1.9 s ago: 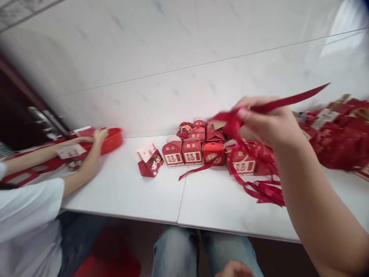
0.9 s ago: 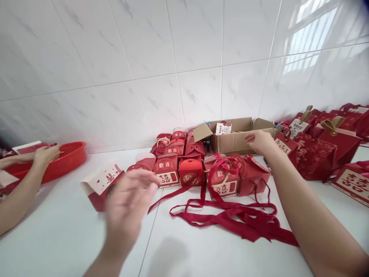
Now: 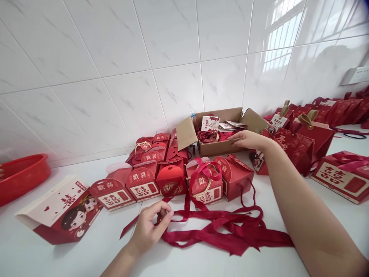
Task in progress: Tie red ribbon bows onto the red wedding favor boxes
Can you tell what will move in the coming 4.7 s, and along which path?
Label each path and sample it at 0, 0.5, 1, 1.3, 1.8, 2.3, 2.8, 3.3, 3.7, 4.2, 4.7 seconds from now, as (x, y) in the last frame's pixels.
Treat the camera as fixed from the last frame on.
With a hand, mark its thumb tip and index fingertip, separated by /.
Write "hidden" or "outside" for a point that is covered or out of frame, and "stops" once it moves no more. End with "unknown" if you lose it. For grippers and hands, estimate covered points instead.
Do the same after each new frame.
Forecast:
gold handle strap: hidden hidden hidden hidden hidden hidden hidden (232, 122) (243, 116) (199, 138) (152, 256)
left hand: (170, 213)/(169, 219) (171, 213)/(169, 220) (171, 214)/(169, 221) (171, 215)/(170, 222) (173, 212)/(171, 219) (173, 212)/(171, 219) (173, 212)/(171, 219) (174, 212)/(172, 218) (173, 213)/(172, 218) (160, 211)/(162, 209) (148, 252)/(153, 249)
right hand: (235, 144)/(226, 142) (228, 146)/(221, 142) (232, 146)/(221, 144) (231, 145)/(219, 141) (222, 143)/(221, 140) (226, 148)/(215, 142) (221, 141)/(219, 136) (235, 127)/(233, 120) (250, 107)/(249, 109) (202, 148)/(201, 133) (148, 241)/(147, 226)

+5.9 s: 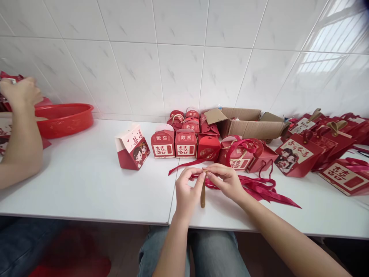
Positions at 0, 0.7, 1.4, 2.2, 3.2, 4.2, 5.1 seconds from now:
gold handle strap: (203, 192) (205, 182) (204, 185) (204, 183) (210, 179) (217, 181) (219, 176)
red favor box with cream flap and cartoon couple: (133, 148) (133, 148) (133, 148) (133, 148) (147, 160) (207, 177) (214, 178)
left hand: (203, 172)/(203, 173) (204, 175)/(205, 175) (201, 175)/(204, 176) (199, 178)/(202, 181) (142, 145)/(110, 129) (209, 173)/(208, 173) (219, 175)/(207, 175)
right hand: (208, 174)/(202, 173) (208, 175)/(201, 172) (205, 174)/(202, 174) (205, 182)/(201, 180) (213, 175)/(212, 173) (215, 176)/(216, 173) (218, 175)/(230, 171)

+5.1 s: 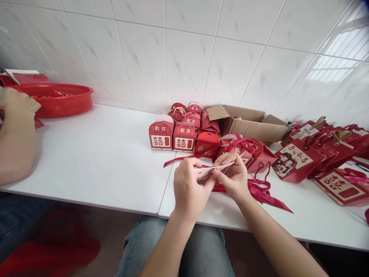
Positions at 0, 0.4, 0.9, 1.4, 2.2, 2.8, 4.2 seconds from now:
gold handle strap: (214, 172) (208, 178) (197, 187) (171, 207) (178, 189) (184, 199) (178, 200)
red favor box with cream flap and cartoon couple: (209, 174) (204, 181) (203, 178) (190, 189) (200, 174) (198, 177) (189, 168)
left hand: (214, 171)/(202, 169) (200, 181)/(184, 172) (179, 198)/(174, 202) (153, 175)/(152, 173) (189, 176)/(193, 167) (193, 196)/(193, 167) (181, 186)/(191, 183)
right hand: (214, 171)/(226, 168) (211, 176)/(223, 170) (214, 169)/(226, 166) (202, 207)/(209, 203) (199, 184)/(203, 175) (199, 186)/(207, 177) (197, 184)/(189, 176)

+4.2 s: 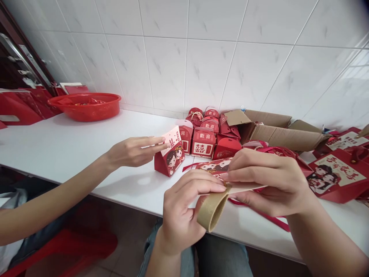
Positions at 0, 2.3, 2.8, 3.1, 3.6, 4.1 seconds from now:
gold handle strap: (212, 209) outside outside stops
red favor box with cream flap and cartoon couple: (225, 177) outside outside stops
red favor box with wedding portrait: (334, 177) (334, 177) (334, 177) (363, 164) outside outside
right hand: (233, 194)/(225, 186) outside (320, 178)/(315, 167) (317, 157)/(313, 156) (289, 132)/(291, 129) (291, 135)/(293, 133)

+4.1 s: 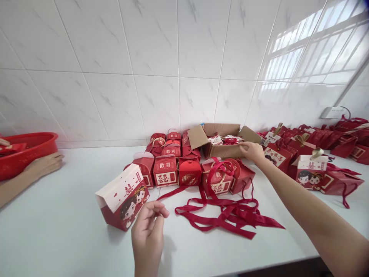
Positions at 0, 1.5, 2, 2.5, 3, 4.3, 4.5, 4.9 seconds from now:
open cardboard box: (224, 142) (227, 140) (228, 140) (229, 140) (229, 140) (231, 147) stops
dark red handle strap: hidden hidden hidden hidden hidden (204, 135) (182, 179) (166, 207)
left hand: (162, 214)/(161, 210) (170, 209)/(169, 204) (170, 208)/(171, 204) (170, 209)/(170, 205) (169, 208)/(170, 204) (172, 207)/(172, 207) (166, 211)/(163, 207) (161, 220)/(155, 212)
right hand: (238, 147)/(239, 145) (222, 149)/(220, 146) (217, 150)/(216, 147) (220, 148)/(217, 142) (220, 147)/(219, 143) (211, 136)/(208, 139) (191, 180)/(191, 187) (178, 211)/(177, 219)

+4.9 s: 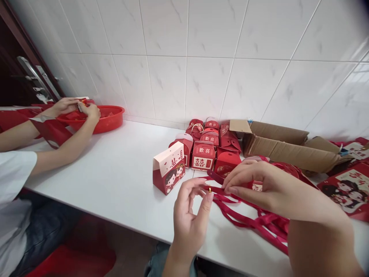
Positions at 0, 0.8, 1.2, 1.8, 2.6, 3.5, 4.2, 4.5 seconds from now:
dark red handle strap: (216, 183) (213, 202) (209, 202) (188, 193) (191, 188) (192, 192) (195, 199) (202, 208)
left hand: (210, 193)/(203, 183) (214, 203)/(206, 202) (207, 203)/(201, 205) (187, 189)/(187, 186) (185, 185)/(186, 176) (192, 188)/(190, 186) (196, 190)/(189, 188) (201, 193)/(194, 189)
right hand: (230, 191)/(227, 198) (217, 206)/(216, 206) (215, 212)/(208, 210) (192, 199)/(187, 197) (201, 189)/(200, 195) (197, 189)/(202, 197) (194, 185)/(199, 192) (199, 190)/(198, 195)

